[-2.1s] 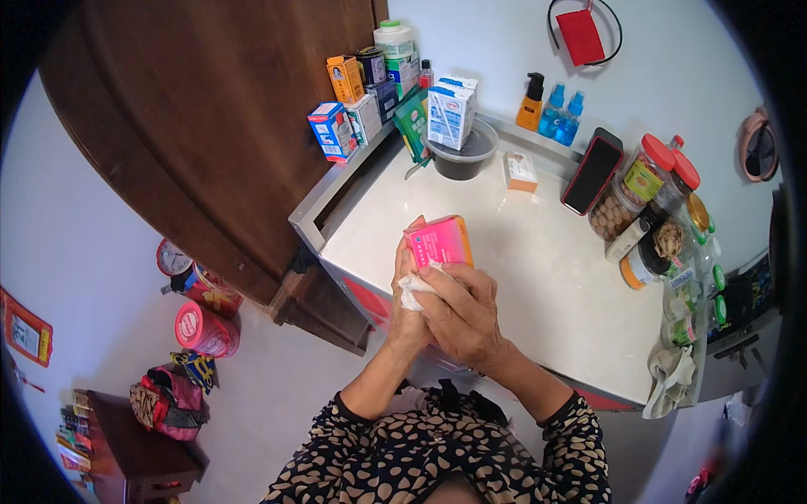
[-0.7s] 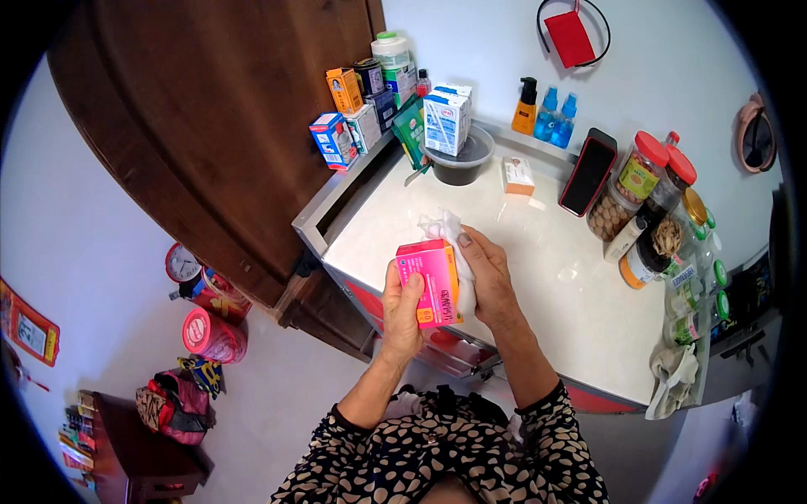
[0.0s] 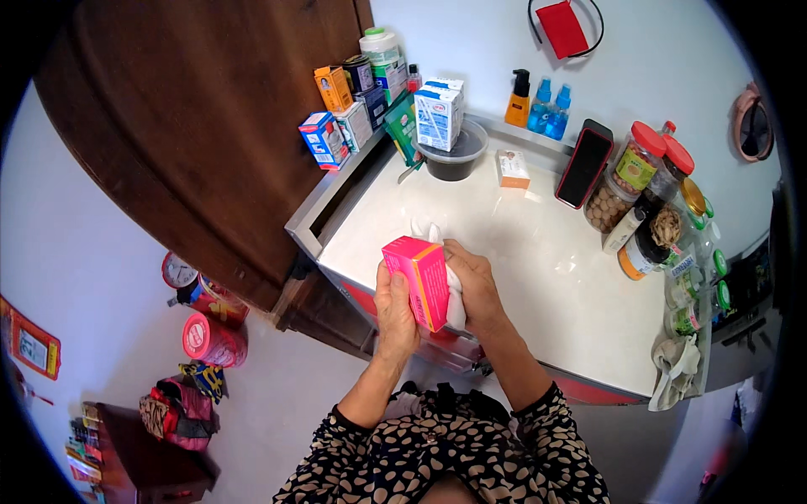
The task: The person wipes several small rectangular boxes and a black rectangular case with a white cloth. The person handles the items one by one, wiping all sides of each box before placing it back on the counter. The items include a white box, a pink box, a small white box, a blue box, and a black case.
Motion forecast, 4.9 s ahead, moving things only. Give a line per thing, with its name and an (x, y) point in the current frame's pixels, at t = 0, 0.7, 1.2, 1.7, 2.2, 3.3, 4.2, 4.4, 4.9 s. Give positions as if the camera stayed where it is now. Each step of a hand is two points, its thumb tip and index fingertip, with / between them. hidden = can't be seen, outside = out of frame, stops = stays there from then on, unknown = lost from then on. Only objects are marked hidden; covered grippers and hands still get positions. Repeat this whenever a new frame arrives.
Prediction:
pink box: (417, 282) (408, 278) (402, 277) (416, 302) (396, 270) (403, 268) (431, 285) (423, 262) (429, 273)
white cloth: (450, 280) (433, 284) (431, 284) (431, 274) (423, 278) (421, 294) (438, 255) (418, 265) (474, 273)
left hand: (389, 270)/(405, 247) (382, 265)/(402, 249) (422, 298)/(393, 246) (431, 330)/(411, 257) (411, 295)/(393, 241) (410, 281)/(404, 246) (424, 281)/(418, 259) (387, 274)/(405, 256) (436, 289)/(413, 251)
right hand: (443, 256)/(425, 258) (437, 290)/(441, 269) (431, 279)/(431, 266) (432, 280)/(426, 262) (427, 277)/(423, 253) (433, 316)/(424, 289) (451, 283)/(442, 258) (433, 302)/(419, 272) (471, 295)/(459, 264)

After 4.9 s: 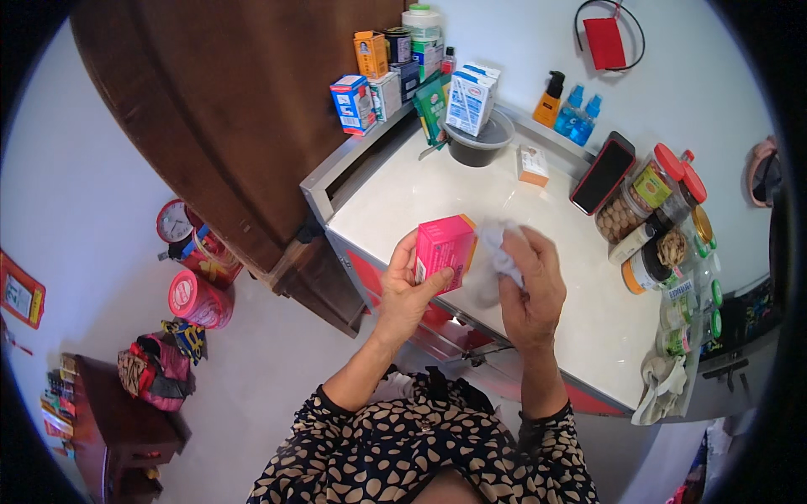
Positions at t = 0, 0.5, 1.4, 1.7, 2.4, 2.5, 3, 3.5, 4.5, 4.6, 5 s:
pink box: (445, 252) (434, 272) (413, 260) (414, 258) (394, 266) (393, 265) (384, 273) (392, 275) (394, 272) (388, 266) (393, 257)
white cloth: (497, 256) (452, 254) (474, 285) (438, 257) (419, 270) (415, 282) (402, 249) (409, 249) (440, 208) (422, 223) (438, 254)
left hand: (450, 268)/(431, 227) (452, 287)/(442, 247) (412, 262)/(398, 234) (419, 269)/(403, 238) (360, 257)/(380, 229) (357, 255)/(378, 228) (363, 256)/(381, 228) (375, 260)/(377, 230) (408, 303)/(385, 252) (394, 284)/(375, 239) (378, 259)/(384, 230)
right hand: (488, 278)/(485, 244) (471, 288)/(454, 250) (468, 285)/(490, 252) (436, 267)/(461, 235) (418, 287)/(416, 262) (410, 300)/(405, 280) (402, 274)/(391, 251) (412, 274)/(406, 243) (435, 220)/(426, 200) (423, 230)/(408, 215) (432, 253)/(414, 246)

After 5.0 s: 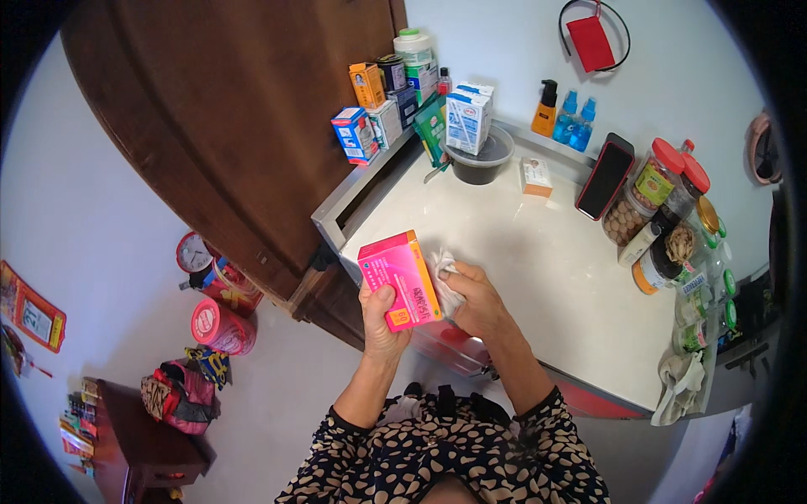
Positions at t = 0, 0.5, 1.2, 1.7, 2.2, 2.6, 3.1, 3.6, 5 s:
pink box: (400, 281) (417, 246) (457, 216) (526, 128) (505, 119) stops
white cloth: (445, 275) (468, 267) (465, 269) (465, 269) (472, 260) (474, 247) (481, 237) hidden (449, 239)
small white and orange box: (536, 176) (536, 176) (536, 176) (536, 176) (536, 176) (536, 169) (541, 190) (490, 238) (427, 258)
left hand: (387, 284)/(393, 255) (399, 247)/(412, 231) (449, 229)/(435, 199) (455, 267)/(454, 255) (461, 282)/(456, 258) (465, 284)/(470, 243) (471, 265)/(455, 233) (469, 249)/(464, 222) (408, 254)/(413, 226)
right hand: (440, 274)/(423, 268) (462, 278)/(451, 263) (467, 254)/(475, 218) (527, 151)/(533, 137) (509, 142)/(517, 124) (521, 182)/(544, 159) (529, 211)/(551, 187) (493, 279)/(519, 229) (449, 272)/(436, 252)

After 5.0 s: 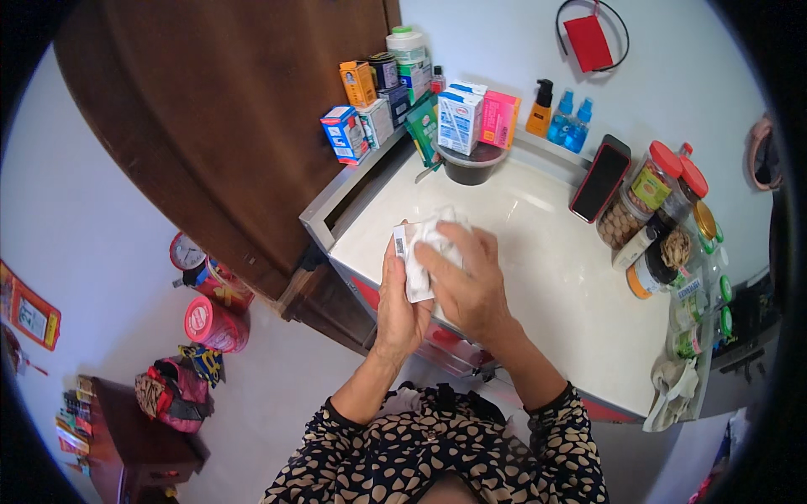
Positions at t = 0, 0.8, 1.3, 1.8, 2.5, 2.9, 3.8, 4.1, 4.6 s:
white cloth: (436, 242) (422, 270) (410, 271) (383, 284) (425, 253) (409, 290) (439, 293) (407, 285) (407, 289)
small white and orange box: (414, 261) (417, 253) (402, 251) (359, 304) (373, 313) (365, 300) (374, 296) (389, 299) (381, 314)
left hand: (395, 256)/(401, 228) (392, 262)/(404, 235) (372, 261)/(395, 233) (401, 313)/(376, 272) (366, 314)/(374, 271) (348, 294)/(367, 266) (352, 290)/(354, 266) (367, 287)/(380, 267) (375, 309)/(380, 271)
right hand: (436, 275)/(423, 255) (429, 290)/(417, 272) (425, 286)/(407, 270) (406, 287)/(377, 275) (429, 262)/(412, 237) (413, 306)/(403, 281) (443, 298)/(428, 285) (410, 301)/(404, 280) (412, 308)/(406, 293)

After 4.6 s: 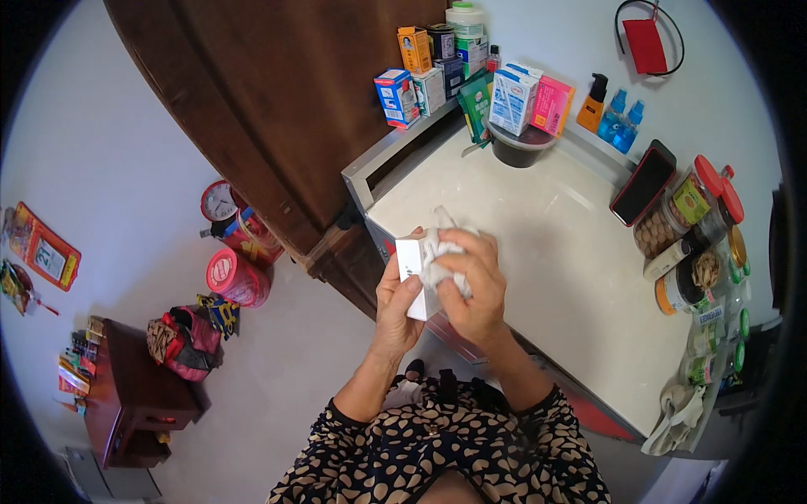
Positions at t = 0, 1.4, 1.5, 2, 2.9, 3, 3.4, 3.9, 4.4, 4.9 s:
white cloth: (444, 257) (414, 290) (408, 262) (436, 311) (475, 298) (458, 287) (439, 324) (471, 298) (471, 299) (460, 300)
small white and orange box: (415, 276) (403, 256) (393, 259) (395, 277) (416, 280) (422, 282) (417, 280) (431, 308) (433, 309) (413, 288)
left hand: (408, 272)/(417, 236) (367, 257)/(405, 234) (365, 260)/(408, 237) (359, 261)/(393, 235) (383, 264)/(413, 240) (391, 269)/(418, 242) (399, 283)/(414, 247) (449, 324)/(449, 278) (448, 329)/(446, 283) (398, 279)/(395, 248)
right hand: (446, 277)/(442, 260) (419, 315)/(403, 297) (417, 289)/(398, 265) (443, 320)/(429, 305) (476, 305)/(468, 273) (466, 298)/(455, 268) (450, 340)/(434, 324) (490, 312)/(470, 294) (489, 302)/(468, 280) (453, 301)/(445, 280)

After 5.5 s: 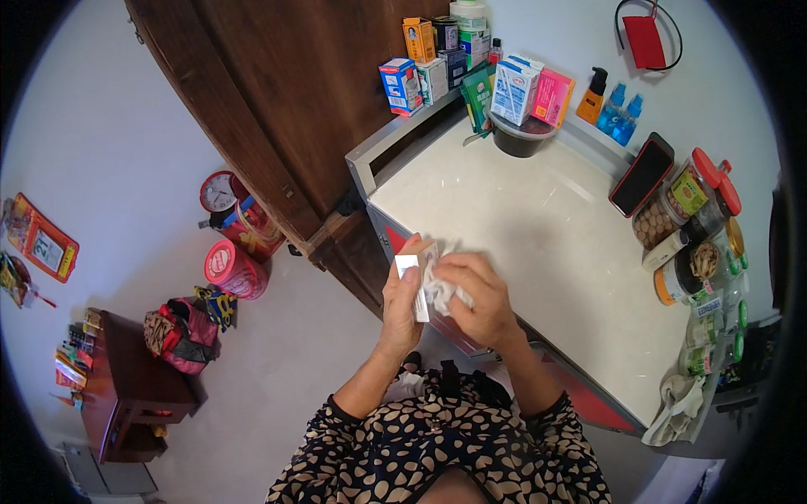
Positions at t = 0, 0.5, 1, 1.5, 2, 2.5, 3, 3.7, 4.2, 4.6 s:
white cloth: (443, 283) (429, 295) (460, 271) (490, 239) (496, 239) (488, 246) (487, 248) (490, 249) (488, 248) (534, 233)
small white and orange box: (416, 277) (411, 263) (415, 244) (433, 209) (471, 169) (494, 146) (496, 145) (497, 139) stops
blue box with red and white print: (401, 86) (401, 86) (401, 86) (401, 86) (401, 86) (401, 86) (401, 86) (401, 86) (398, 85) (453, 168)
left hand: (403, 266)/(417, 239) (379, 250)/(411, 229) (387, 253)/(387, 214) (409, 210)/(410, 182) (470, 169)/(468, 153) (488, 151)/(482, 130) (486, 145)/(486, 125) (420, 113)/(387, 82) (409, 99)/(396, 73) (432, 155)/(428, 136)
right hand: (456, 291)/(442, 266) (435, 315)/(420, 284) (461, 265)/(447, 250) (485, 253)/(486, 230) (496, 260)/(505, 229) (489, 265)/(498, 234) (487, 265)/(496, 234) (491, 263)/(498, 234) (491, 263)/(499, 235) (525, 245)/(538, 212)

